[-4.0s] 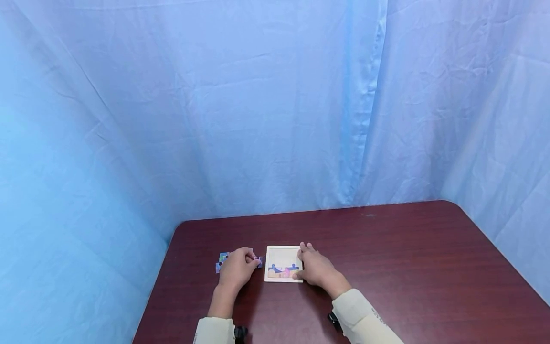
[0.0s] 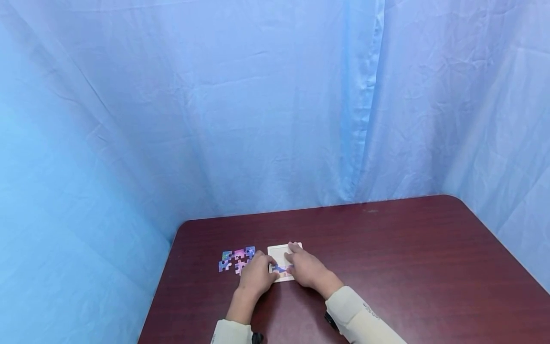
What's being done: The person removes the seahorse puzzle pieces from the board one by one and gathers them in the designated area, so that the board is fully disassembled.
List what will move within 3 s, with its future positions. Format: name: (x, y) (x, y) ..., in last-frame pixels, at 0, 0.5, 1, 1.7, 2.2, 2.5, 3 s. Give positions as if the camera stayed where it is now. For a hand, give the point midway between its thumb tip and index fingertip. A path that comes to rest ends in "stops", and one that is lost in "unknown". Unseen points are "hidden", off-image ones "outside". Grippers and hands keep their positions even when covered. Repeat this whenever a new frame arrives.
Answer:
blue and peach corner puzzle piece: (278, 271) (277, 270) (275, 268) (258, 269) (246, 274) (238, 277) (229, 284)
left hand: (281, 269) (281, 268) (280, 267) (264, 268) (252, 274) (243, 277) (233, 283)

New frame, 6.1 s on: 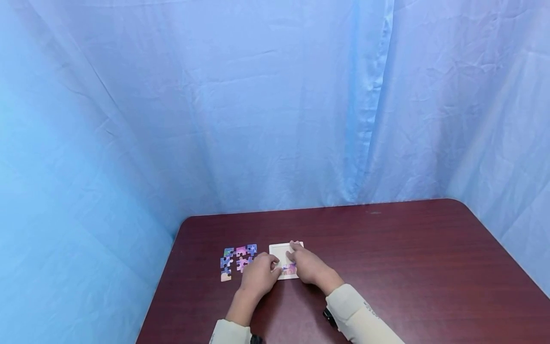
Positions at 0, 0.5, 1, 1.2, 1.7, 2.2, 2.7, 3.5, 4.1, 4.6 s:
pink and peach puzzle piece: (288, 270) (288, 271) (288, 271) (288, 270) (288, 271) (288, 270) (288, 269) (280, 269) (269, 273) (258, 274)
left hand: (283, 265) (290, 266) (290, 267) (289, 267) (289, 268) (288, 267) (288, 266) (282, 266) (272, 271) (260, 270)

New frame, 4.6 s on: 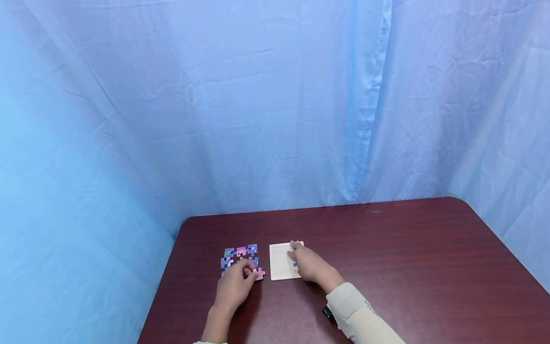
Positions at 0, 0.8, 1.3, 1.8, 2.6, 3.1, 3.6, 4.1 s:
pink and peach puzzle piece: (259, 274) (244, 275) stops
left hand: (260, 270) (244, 271) (242, 269) (261, 257) (296, 258) (298, 261) (297, 262) (294, 259)

